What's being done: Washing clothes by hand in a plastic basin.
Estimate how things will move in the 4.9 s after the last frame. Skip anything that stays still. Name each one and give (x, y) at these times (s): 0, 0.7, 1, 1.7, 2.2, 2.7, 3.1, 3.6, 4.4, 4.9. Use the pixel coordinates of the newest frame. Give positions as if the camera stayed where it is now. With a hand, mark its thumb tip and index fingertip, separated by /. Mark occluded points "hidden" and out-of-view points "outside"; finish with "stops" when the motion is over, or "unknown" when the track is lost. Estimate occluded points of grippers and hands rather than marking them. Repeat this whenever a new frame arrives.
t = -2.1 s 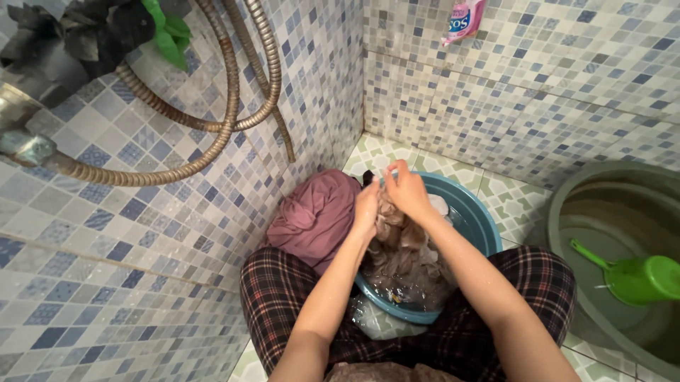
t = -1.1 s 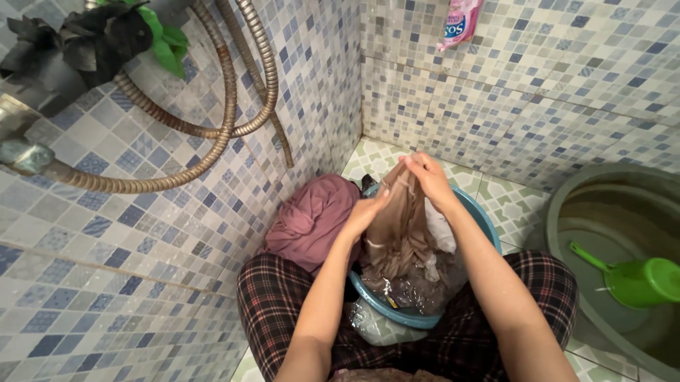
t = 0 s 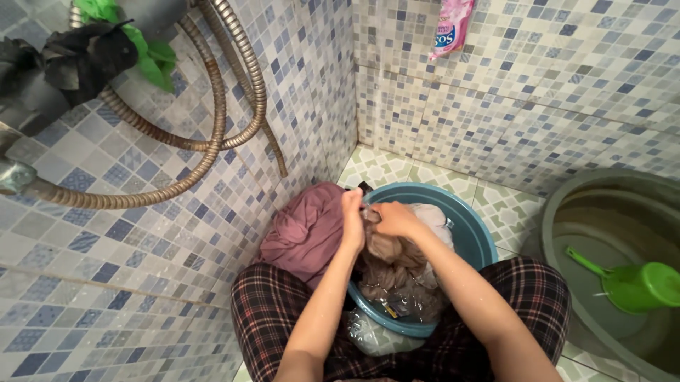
wet brown garment: (391, 260) (397, 239) (392, 234) (385, 233) (384, 266) (384, 252) (382, 250) (386, 257) stops
left hand: (353, 192)/(356, 196) (389, 206)/(388, 201) (364, 184)/(367, 190) (348, 185)/(360, 186) (360, 193)/(365, 198) (352, 194)/(361, 196) (354, 195)/(362, 198) (393, 214)/(391, 206) (384, 205)/(387, 205) (380, 204)/(382, 203)
right hand: (370, 230)/(366, 200) (403, 183)/(397, 163) (403, 177)/(399, 162) (398, 178)/(399, 170) (358, 212)/(359, 210) (420, 149)/(376, 166) (456, 139)/(388, 147) (457, 140)/(405, 140) (419, 175)/(414, 174) (474, 208)/(467, 176)

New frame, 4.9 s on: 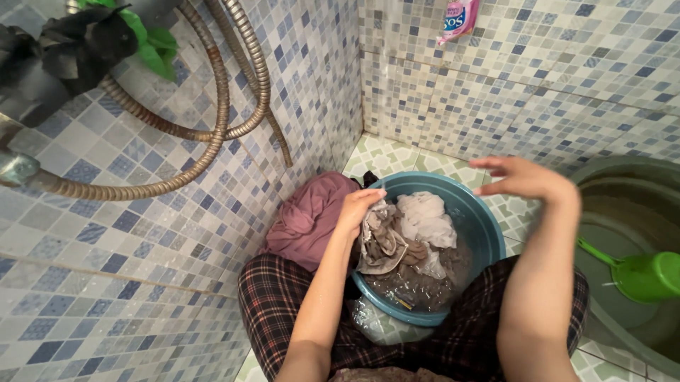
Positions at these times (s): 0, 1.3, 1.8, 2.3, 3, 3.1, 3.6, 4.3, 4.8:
left hand: (381, 195)/(384, 193) (375, 190)/(378, 191) (363, 183)/(368, 185) (367, 183)/(371, 185) (374, 186)/(378, 188) (374, 186)/(379, 188) stops
right hand: (477, 199)/(470, 167) (420, 187)/(420, 182) (592, 120)/(596, 116) (581, 145)/(620, 102) (533, 97)/(457, 116) (526, 100)/(450, 118) (499, 104)/(423, 122) (476, 117)/(457, 124) (499, 102)/(430, 116)

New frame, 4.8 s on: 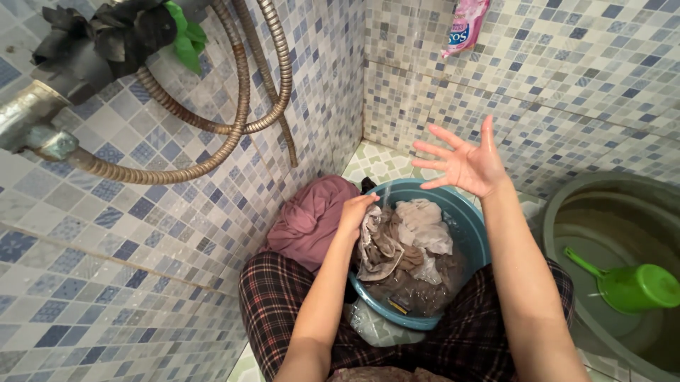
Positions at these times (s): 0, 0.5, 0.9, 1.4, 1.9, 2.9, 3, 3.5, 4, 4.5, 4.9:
left hand: (374, 196)/(378, 199) (368, 191)/(370, 188) (355, 191)/(356, 195) (357, 192)/(359, 196) (356, 192)/(359, 191) (361, 191)/(364, 191) (361, 191)/(363, 191) stops
right hand: (493, 116)/(426, 127) (392, 178)/(381, 184) (367, 212)/(368, 213) (461, 149)/(472, 152) (476, 127)/(434, 147) (388, 208)/(383, 177) (391, 205)/(383, 177) (381, 209)/(373, 181) (391, 215)/(397, 203) (417, 204)/(434, 196) (474, 169)/(466, 172)

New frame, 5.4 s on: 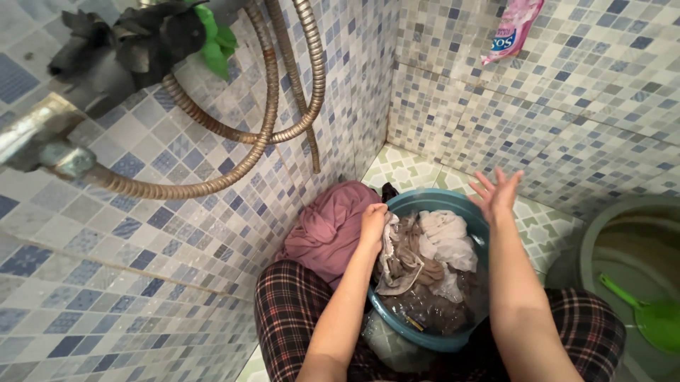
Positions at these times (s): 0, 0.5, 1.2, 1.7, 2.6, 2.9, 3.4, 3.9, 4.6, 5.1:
left hand: (386, 205)/(389, 205) (401, 200)/(395, 195) (400, 209)/(398, 208) (399, 217)/(402, 216) (397, 217)/(397, 216) (397, 220)/(398, 219) (397, 218)/(397, 219) (412, 236)/(414, 232) (426, 229)/(432, 228) (422, 224)/(428, 224)
right hand: (523, 171)/(497, 166) (447, 158)/(406, 170) (431, 202)/(433, 205) (404, 223)/(401, 216) (410, 215)/(407, 216) (400, 225)/(394, 221) (413, 217)/(411, 219) (440, 197)/(435, 195) (497, 168)/(450, 183) (437, 235)/(430, 227)

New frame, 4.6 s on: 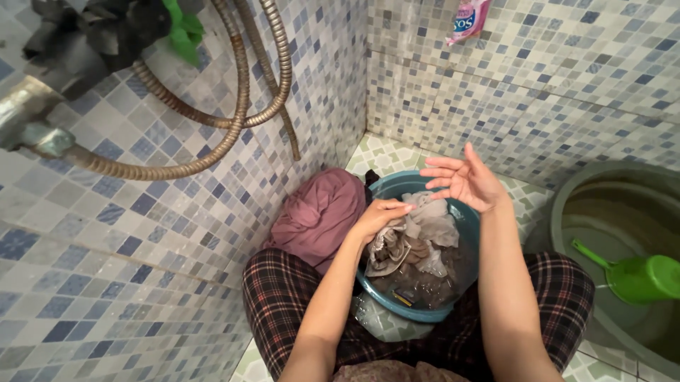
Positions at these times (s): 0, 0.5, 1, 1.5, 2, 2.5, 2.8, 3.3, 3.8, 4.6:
wet brown garment: (395, 250) (398, 249) (395, 248) (391, 242) (391, 241) (390, 238) (391, 236) (391, 233) (402, 217) (391, 241)
left hand: (407, 209)/(413, 208) (403, 205)/(410, 205) (398, 199)/(406, 198) (373, 190)/(377, 194) (380, 191)/(383, 194) (383, 189)/(385, 193) (383, 188)/(385, 192) (379, 185)/(381, 189) (390, 201)/(375, 193) (369, 176)/(371, 187)
right hand: (469, 144)/(426, 162) (418, 214)/(411, 208) (411, 208)/(409, 207) (414, 183)/(410, 182) (403, 155)/(405, 157) (395, 190)/(405, 166) (404, 193)/(406, 175) (413, 181)/(403, 189) (398, 158)/(412, 159) (361, 194)/(369, 197)

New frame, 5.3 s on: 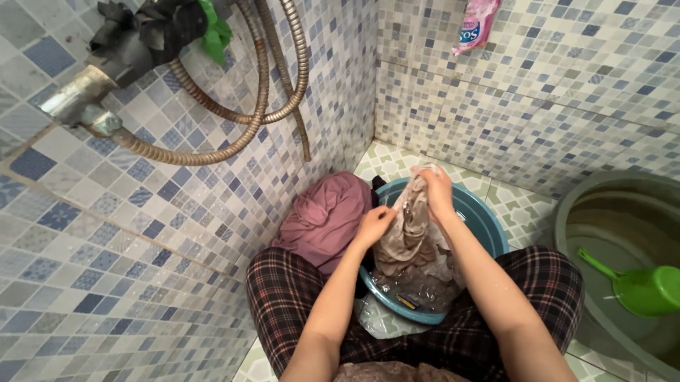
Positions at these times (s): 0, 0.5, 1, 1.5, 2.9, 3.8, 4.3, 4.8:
wet brown garment: (407, 236) (400, 237) (399, 246) (401, 244) (404, 242) (399, 270) (402, 253) (409, 228)
left hand: (394, 209)/(388, 211) (362, 193)/(377, 198) (368, 196)/(376, 201) (368, 193)/(375, 203) (375, 189)/(378, 195) (370, 193)/(376, 205) (359, 189)/(369, 196) (379, 200)/(385, 207)
right hand: (422, 172)/(418, 170) (361, 242)/(362, 228) (378, 197)/(384, 184) (388, 205)/(392, 199) (385, 200)/(390, 191) (369, 216)/(375, 217) (375, 219)/(385, 211) (418, 161)/(416, 163)

